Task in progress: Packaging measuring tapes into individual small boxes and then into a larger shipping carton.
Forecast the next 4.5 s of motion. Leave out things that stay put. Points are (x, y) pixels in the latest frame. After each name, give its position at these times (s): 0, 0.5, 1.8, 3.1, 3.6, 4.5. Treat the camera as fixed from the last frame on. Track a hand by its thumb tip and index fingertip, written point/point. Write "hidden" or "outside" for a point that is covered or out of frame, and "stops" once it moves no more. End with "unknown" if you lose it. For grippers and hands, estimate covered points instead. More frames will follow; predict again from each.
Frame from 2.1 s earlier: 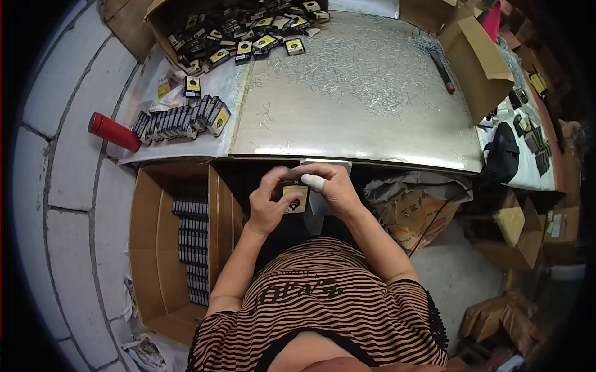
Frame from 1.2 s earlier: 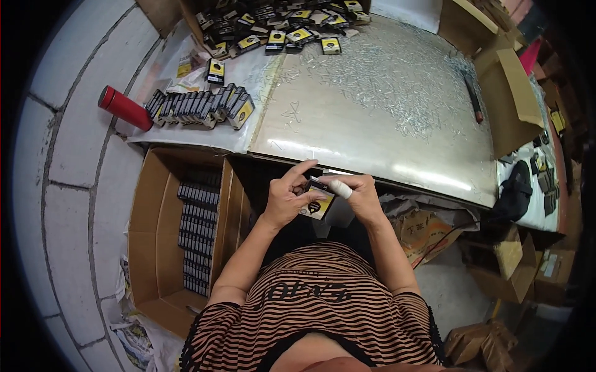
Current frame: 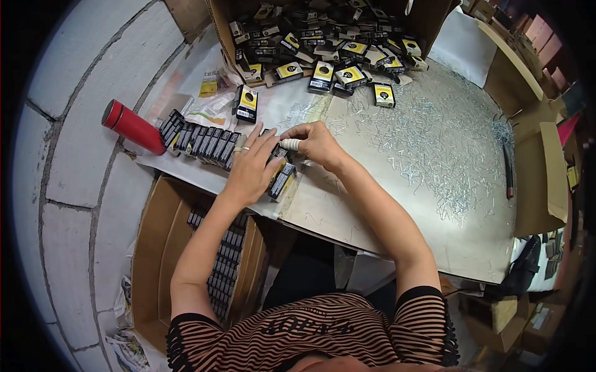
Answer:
small black and yellow box: (247, 103) (247, 103) (247, 103) (275, 105) (325, 286) (348, 294)
left hand: (279, 158)/(277, 138) (272, 158)/(275, 137) (280, 175)/(282, 147) (276, 92)/(276, 93) (328, 289)/(334, 278) (342, 302)/(354, 281)
right hand: (282, 142)/(282, 142) (281, 144)/(282, 138) (285, 204)/(290, 145) (353, 172)/(350, 148) (394, 231)/(407, 206) (374, 301)/(367, 288)

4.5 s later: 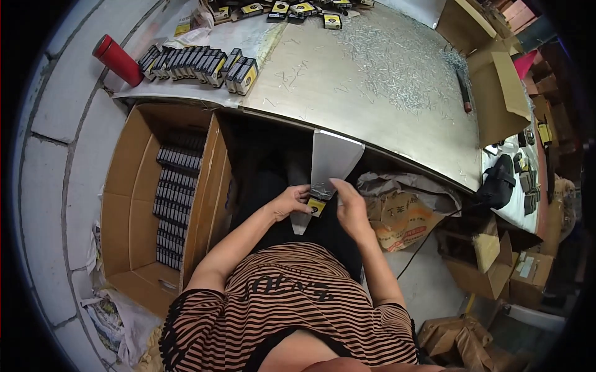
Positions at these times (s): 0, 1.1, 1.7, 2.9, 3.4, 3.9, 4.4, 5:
small black and yellow box: (316, 206) (305, 192) (357, 149) (323, 179) (323, 150) (264, 72) stops
small black and yellow box: (278, 11) (278, 11) (278, 11) (278, 11) (278, 11) (274, 17) (303, 16) (321, 15)
left hand: (311, 212)/(320, 190) (309, 197)/(303, 170) (289, 156)/(296, 154) (330, 178)/(318, 130) (326, 141)/(322, 118) (282, 12)/(269, 8) (274, 21)/(278, 19) (318, 21)/(319, 12)
right hand: (343, 199)/(332, 182) (319, 176)/(314, 170) (376, 143)/(376, 137) (337, 159)/(333, 156) (338, 129)/(331, 119) (347, 82)/(349, 63) (375, 105)/(372, 89) (383, 141)/(394, 121)

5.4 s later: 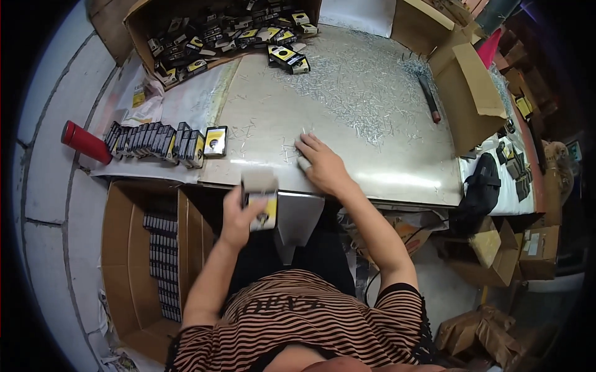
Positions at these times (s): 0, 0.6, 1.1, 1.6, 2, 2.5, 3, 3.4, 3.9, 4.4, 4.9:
small black and yellow box: (261, 206) (295, 260) (286, 272) (274, 272) (275, 272) (280, 266) (259, 196) (245, 181) (229, 165) (215, 150) (215, 150)
small black and yellow box: (284, 55) (284, 55) (284, 55) (284, 55) (284, 55) (284, 55) (284, 55) (284, 55) (280, 59) (263, 211) (292, 252)
left hand: (262, 203)/(265, 185) (292, 263)/(298, 247) (290, 271)/(296, 261) (277, 273)/(267, 250) (282, 267)/(265, 242) (286, 261)/(271, 227) (259, 175)/(249, 175) (230, 141)/(225, 121) (276, 67)/(289, 60) (266, 200)/(269, 187) (301, 257)/(300, 250)
right hand: (300, 162)/(301, 140) (308, 225)/(297, 200) (301, 261)/(294, 252) (299, 251)/(285, 235) (277, 261)/(274, 246) (289, 246)/(286, 238) (295, 228)/(295, 202) (340, 196)/(335, 181) (313, 157)/(312, 133) (300, 172)/(296, 153) (299, 210)/(289, 187)

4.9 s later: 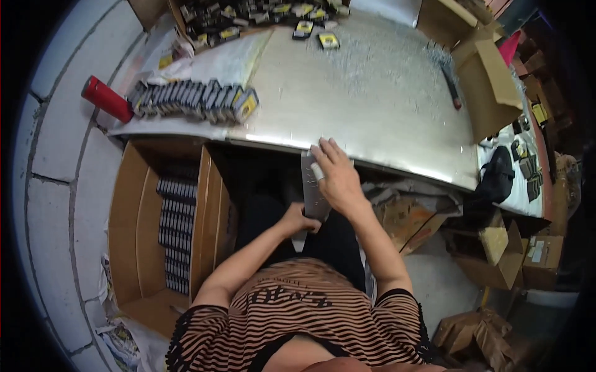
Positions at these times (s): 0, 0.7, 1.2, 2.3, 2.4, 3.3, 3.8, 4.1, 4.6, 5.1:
small black and yellow box: (310, 219) (302, 230) (301, 223) (310, 213) (306, 211) (303, 217) (311, 181) (295, 162) (270, 133) (248, 108)
small black and yellow box: (328, 41) (328, 41) (328, 41) (328, 41) (328, 41) (328, 41) (328, 41) (328, 41) (334, 42) (312, 138)
left hand: (319, 225)/(318, 218) (310, 231)/(315, 222) (305, 215)/(304, 200) (305, 211)/(305, 191) (300, 213)/(294, 187) (308, 211)/(296, 179) (312, 167)/(307, 156) (282, 80)/(280, 53) (338, 49)/(321, 31) (319, 137)/(316, 128)
right hand: (324, 170)/(316, 147) (313, 229)/(307, 223) (307, 219)/(305, 215) (338, 191)/(331, 188) (338, 193)/(326, 180) (313, 197)/(310, 192) (324, 175)/(320, 158) (359, 137)/(355, 128) (346, 117)/(344, 97) (334, 84)/(342, 67)

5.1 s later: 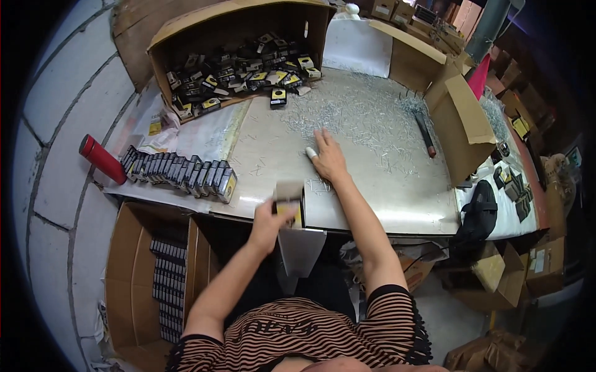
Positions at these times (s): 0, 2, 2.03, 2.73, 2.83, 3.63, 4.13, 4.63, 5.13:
small black and yellow box: (289, 209) (282, 294) (282, 294) (282, 271) (284, 276) (280, 269) (289, 260) (239, 177) (239, 177)
small black and yellow box: (277, 98) (277, 98) (277, 98) (277, 98) (277, 98) (277, 98) (277, 98) (281, 97) (302, 97)
left hand: (294, 209)/(292, 200) (287, 284)/(291, 281) (286, 284)/(290, 282) (278, 274)/(273, 251) (279, 279)/(282, 264) (287, 266)/(270, 241) (294, 249)/(290, 232) (287, 94)/(267, 92) (312, 90)/(306, 99)
right hand: (310, 151)/(318, 133) (299, 287)/(297, 283) (298, 287)/(295, 284) (306, 258)/(303, 252) (304, 256)/(300, 254) (288, 259)/(284, 251) (298, 247)/(292, 240) (413, 170)/(419, 160) (326, 170)/(341, 151)

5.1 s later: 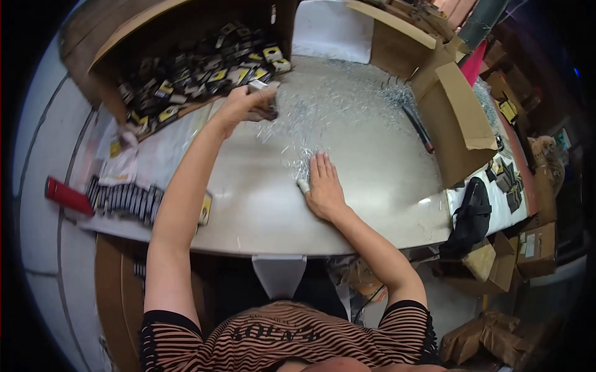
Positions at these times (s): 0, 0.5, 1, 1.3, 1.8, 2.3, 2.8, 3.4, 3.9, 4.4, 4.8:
small black and yellow box: (264, 100) (257, 296) (283, 309) (283, 300) (273, 304) (270, 293) (279, 276) (271, 314) (264, 316) (256, 308) (262, 283)
left hand: (274, 93)/(268, 102) (260, 301)/(260, 288) (281, 312)/(285, 299) (278, 307)/(282, 286) (276, 309)/(276, 304) (284, 304)/(270, 282) (237, 302)/(233, 274) (282, 326)/(272, 313) (267, 318)/(256, 305) (262, 310)/(239, 279) (262, 272)/(257, 259)
right hand: (300, 181)/(316, 157) (286, 230)/(279, 209) (295, 273)/(283, 254) (314, 290)/(296, 279) (277, 303)/(272, 292) (282, 299)/(279, 292) (299, 267)/(295, 260) (273, 290)/(268, 265) (267, 308)/(255, 290) (262, 296)/(259, 291) (269, 273)/(259, 257)

